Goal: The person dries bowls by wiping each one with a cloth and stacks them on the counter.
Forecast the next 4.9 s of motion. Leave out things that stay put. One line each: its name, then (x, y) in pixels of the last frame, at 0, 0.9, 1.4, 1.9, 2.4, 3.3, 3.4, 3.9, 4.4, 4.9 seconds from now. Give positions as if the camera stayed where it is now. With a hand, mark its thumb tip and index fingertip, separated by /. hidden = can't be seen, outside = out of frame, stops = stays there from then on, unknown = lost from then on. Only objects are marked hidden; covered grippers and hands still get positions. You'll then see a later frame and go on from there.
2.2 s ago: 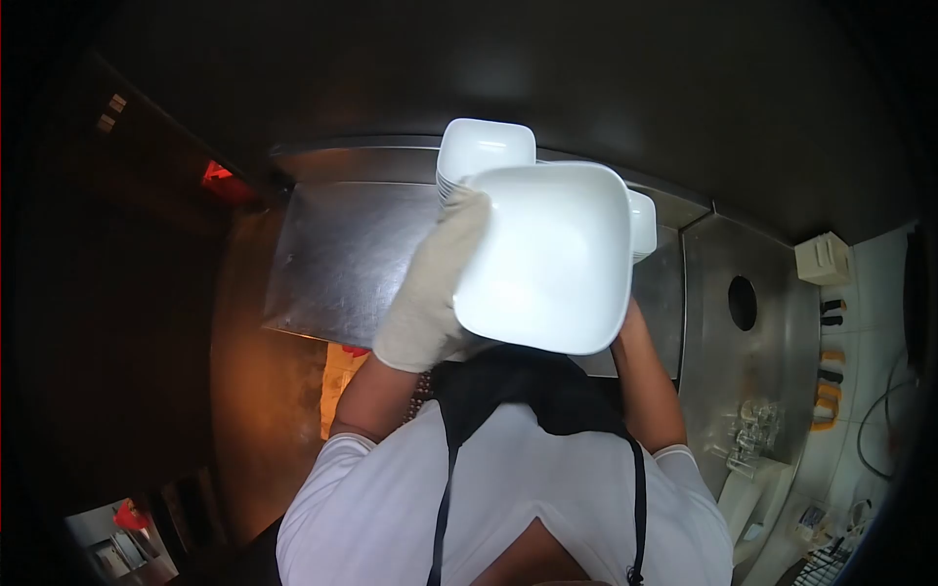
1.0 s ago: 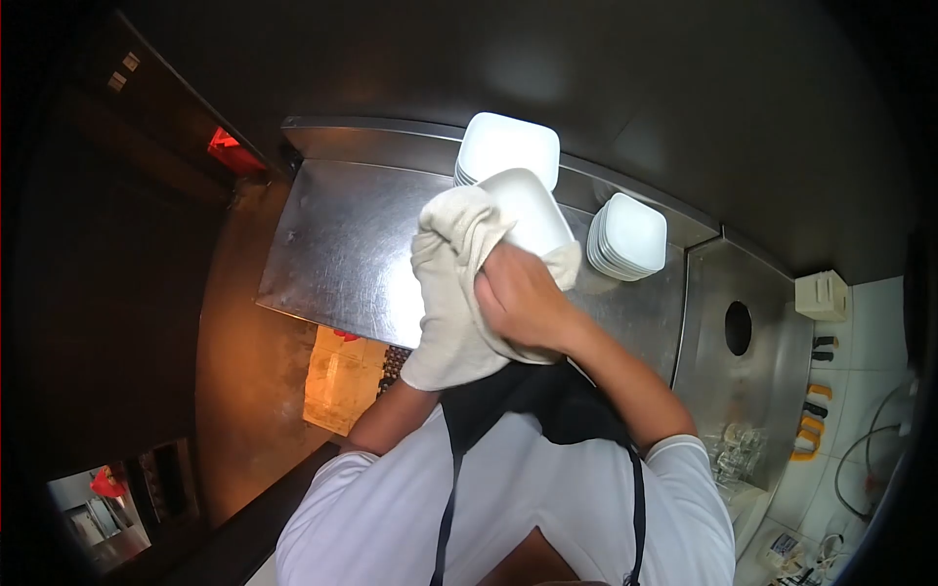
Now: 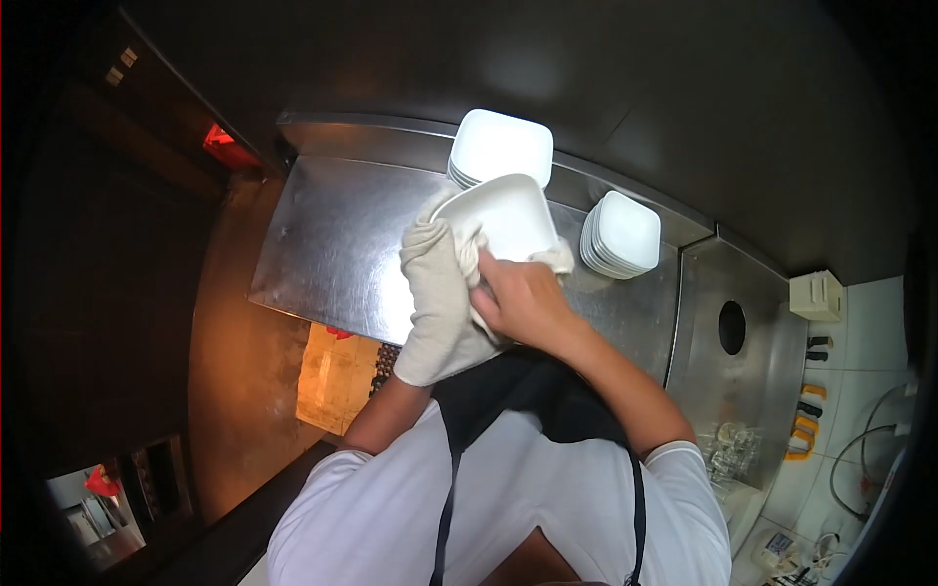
beige drying cloth: (443, 286) (495, 277) (457, 300) (447, 194) (426, 190) (441, 260) (471, 261) (488, 277) (422, 309) (515, 313)
white square bowl: (501, 231) (474, 236) (459, 133) (511, 146) (525, 140) stops
white square bowl: (627, 230) (627, 230) (627, 230) (627, 230) (627, 230) (740, 300) (755, 312) (579, 275) (466, 181) (488, 222)
left hand: (453, 219)/(456, 197) (497, 283)/(499, 243) (429, 147)/(424, 140) (475, 113)/(472, 115) (418, 101)/(432, 132) (476, 259)/(467, 236) (507, 262)/(505, 239) (572, 256)/(589, 231) (410, 165)/(415, 121) (442, 197)/(449, 174)
right hand: (487, 287)/(486, 257) (519, 232)/(497, 211) (493, 346)/(475, 326) (529, 320)/(524, 310) (625, 268)/(630, 256) (751, 316)/(747, 310) (758, 331)/(754, 325) (587, 331)/(614, 283) (548, 314)/(542, 295) (581, 227)/(568, 156)

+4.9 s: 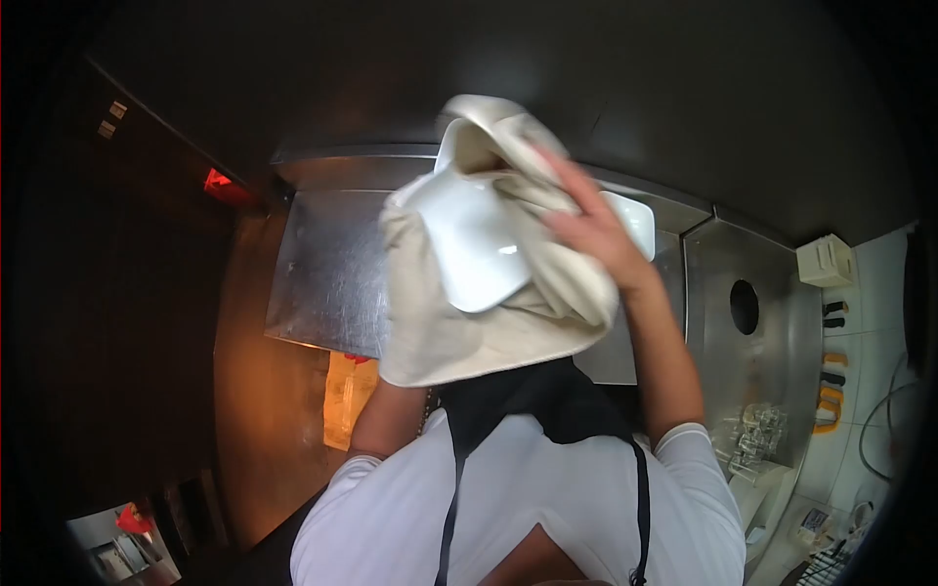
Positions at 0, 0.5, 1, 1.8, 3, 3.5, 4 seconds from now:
beige drying cloth: (506, 322) (469, 268) (485, 235) (510, 281) (443, 255) (407, 279) (402, 286)
white square bowl: (472, 237) (507, 280) (499, 228) (489, 283) (482, 142) (487, 157) (485, 152)
left hand: (424, 220)/(428, 197) (462, 258)/(461, 239) (462, 253)/(456, 238) (519, 257)/(526, 231) (465, 196)/(449, 191) (430, 238)/(407, 232) (417, 258)/(411, 251)
right hand: (557, 231)/(537, 162) (493, 236)/(496, 216) (475, 269)/(481, 257) (538, 264)/(498, 209) (516, 206)/(499, 187) (515, 202)/(502, 184) (612, 255)/(613, 243)

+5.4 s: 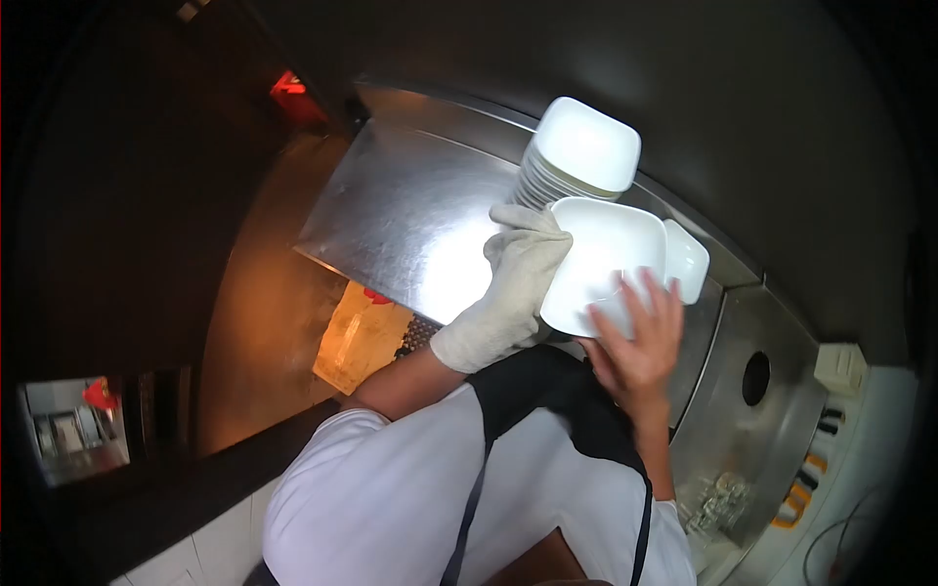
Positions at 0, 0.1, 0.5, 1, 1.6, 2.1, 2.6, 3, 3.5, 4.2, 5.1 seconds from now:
beige drying cloth: (513, 286) (490, 282) (470, 290) (419, 294) (466, 302) (501, 282) (475, 294) (474, 289) (591, 268) (577, 296) (515, 206)
white square bowl: (604, 267) (585, 256) (587, 256) (418, 185) (527, 257) (529, 256) (534, 255) (536, 255) (521, 228) (508, 219) (578, 115)
left hand: (577, 279)/(578, 252) (558, 264)/(557, 239) (542, 210)/(562, 194) (376, 188)/(393, 165) (502, 254)/(504, 234) (531, 270)/(521, 230) (505, 242)/(500, 229) (519, 251)/(515, 220) (510, 235)/(514, 222) (534, 226)/(530, 216) (542, 106)/(532, 99)
right hand: (596, 336)/(610, 307) (606, 336)/(644, 286) (597, 298)/(605, 247) (596, 341)/(596, 322) (553, 228)/(562, 210) (573, 205)/(588, 197) (566, 257)/(570, 235) (560, 255)/(566, 226) (590, 286)/(602, 248) (546, 282)/(552, 244) (570, 304)/(568, 283)

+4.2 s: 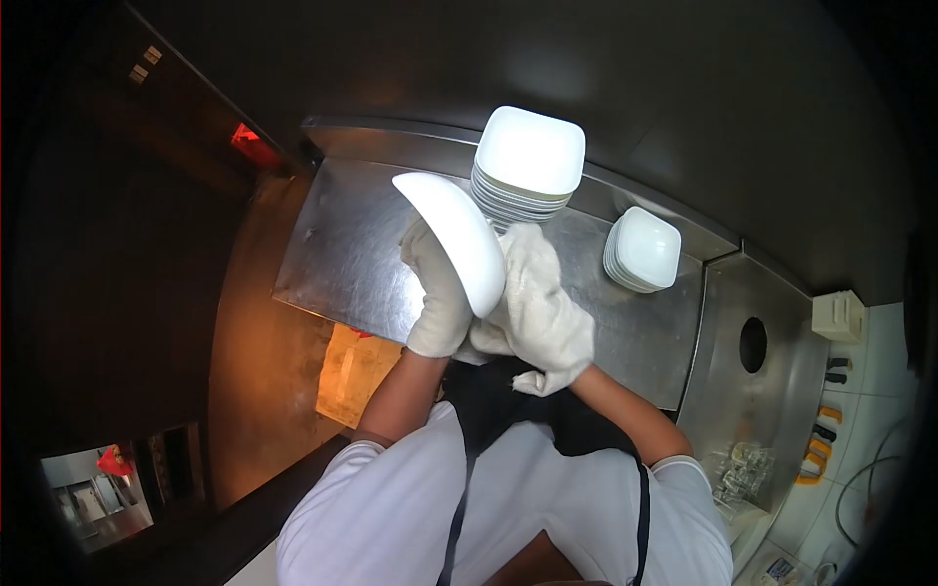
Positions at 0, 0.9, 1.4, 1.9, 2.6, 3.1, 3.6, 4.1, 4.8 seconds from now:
beige drying cloth: (535, 308) (464, 227) (465, 212) (442, 208) (486, 280) (452, 305) (430, 320) (476, 339) (448, 298)
white square bowl: (457, 242) (512, 123) (532, 147) stops
white square bowl: (648, 246) (648, 246) (648, 246) (656, 244) (778, 301) (560, 285) (373, 202) (492, 273) (492, 241)
left hand: (484, 244)/(479, 235) (475, 121)/(465, 116) (502, 120)/(494, 113) (436, 129)/(437, 141) (534, 284)/(526, 243) (511, 253)/(517, 237) (329, 225)/(340, 207) (446, 229)/(447, 212) (455, 243)/(461, 232)
right hand: (496, 302)/(497, 262) (536, 313)/(531, 293) (644, 289)/(650, 276) (661, 279)/(660, 275) (762, 359)/(763, 346) (608, 315)/(623, 259) (555, 334)/(547, 322) (552, 252)/(546, 208) (508, 295)/(512, 283)

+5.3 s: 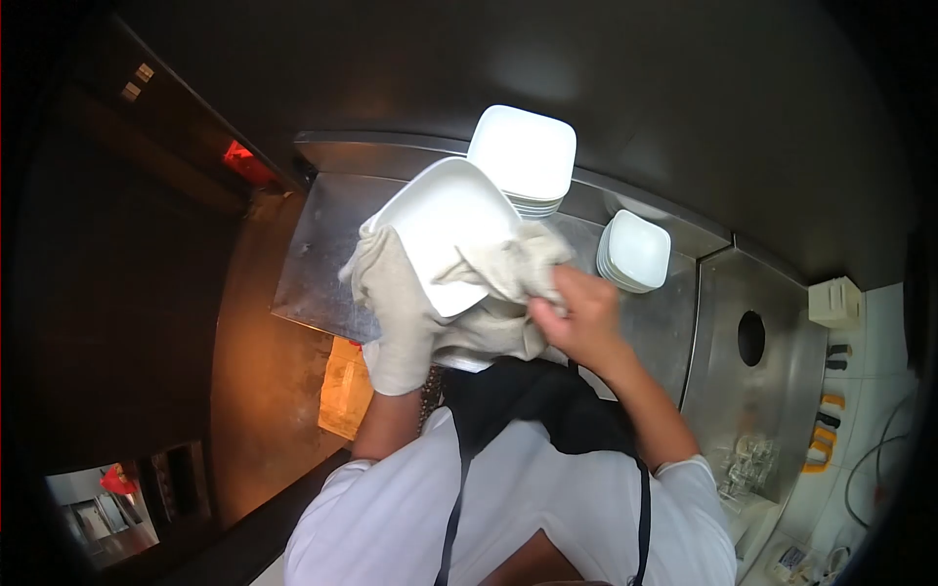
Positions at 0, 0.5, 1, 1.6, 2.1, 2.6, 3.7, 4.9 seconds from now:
beige drying cloth: (476, 308) (507, 304) (447, 258) (450, 194) (420, 214) (426, 278) (413, 337) (454, 319)
white square bowl: (444, 231) (484, 241) (457, 141) (525, 150) stops
white square bowl: (639, 249) (639, 249) (639, 249) (639, 249) (641, 248) (752, 285) (522, 301) (506, 235)
left hand: (449, 250)/(425, 229) (527, 288)/(518, 250) (444, 154)/(434, 139) (492, 116)/(483, 112) (374, 120)/(405, 137) (449, 254)/(439, 234) (465, 247)/(487, 232) (465, 267)/(456, 239)
right hand: (534, 309)/(540, 289) (541, 261)/(504, 240) (498, 352)/(485, 344) (572, 321)/(568, 315) (631, 287)/(636, 278) (746, 308)/(747, 297) (538, 325)/(534, 280) (469, 265)/(480, 251)

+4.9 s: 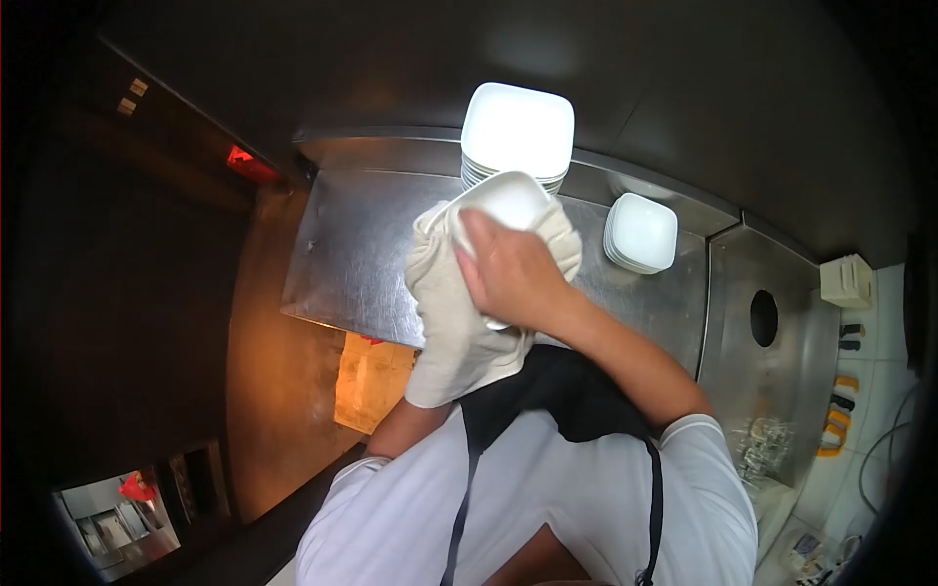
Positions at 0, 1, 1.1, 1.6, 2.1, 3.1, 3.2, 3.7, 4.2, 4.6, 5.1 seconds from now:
beige drying cloth: (454, 308) (527, 272) (533, 261) (461, 271) (465, 171) (479, 205) (481, 206) (483, 203) (416, 231) (454, 273) (462, 281)
white square bowl: (503, 220) (512, 278) (533, 303) (480, 131) (528, 127) stops
left hand: (463, 254)/(453, 226) (530, 258)/(521, 225) (552, 263)/(544, 232) (445, 137)/(436, 124) (490, 96)/(488, 91) (481, 161)/(486, 149) (484, 157)/(493, 145) (477, 141)/(477, 129) (448, 206)/(439, 199) (459, 261)/(463, 252) (457, 266)/(473, 259)
right hand: (466, 253)/(476, 237) (563, 285)/(558, 220) (570, 245)/(547, 199) (499, 326)/(491, 312) (532, 303)/(531, 298) (556, 102)/(567, 110) (553, 100)/(566, 109) (558, 99)/(567, 113) (639, 266)/(645, 252) (642, 267)/(643, 265) (634, 268)/(637, 261)

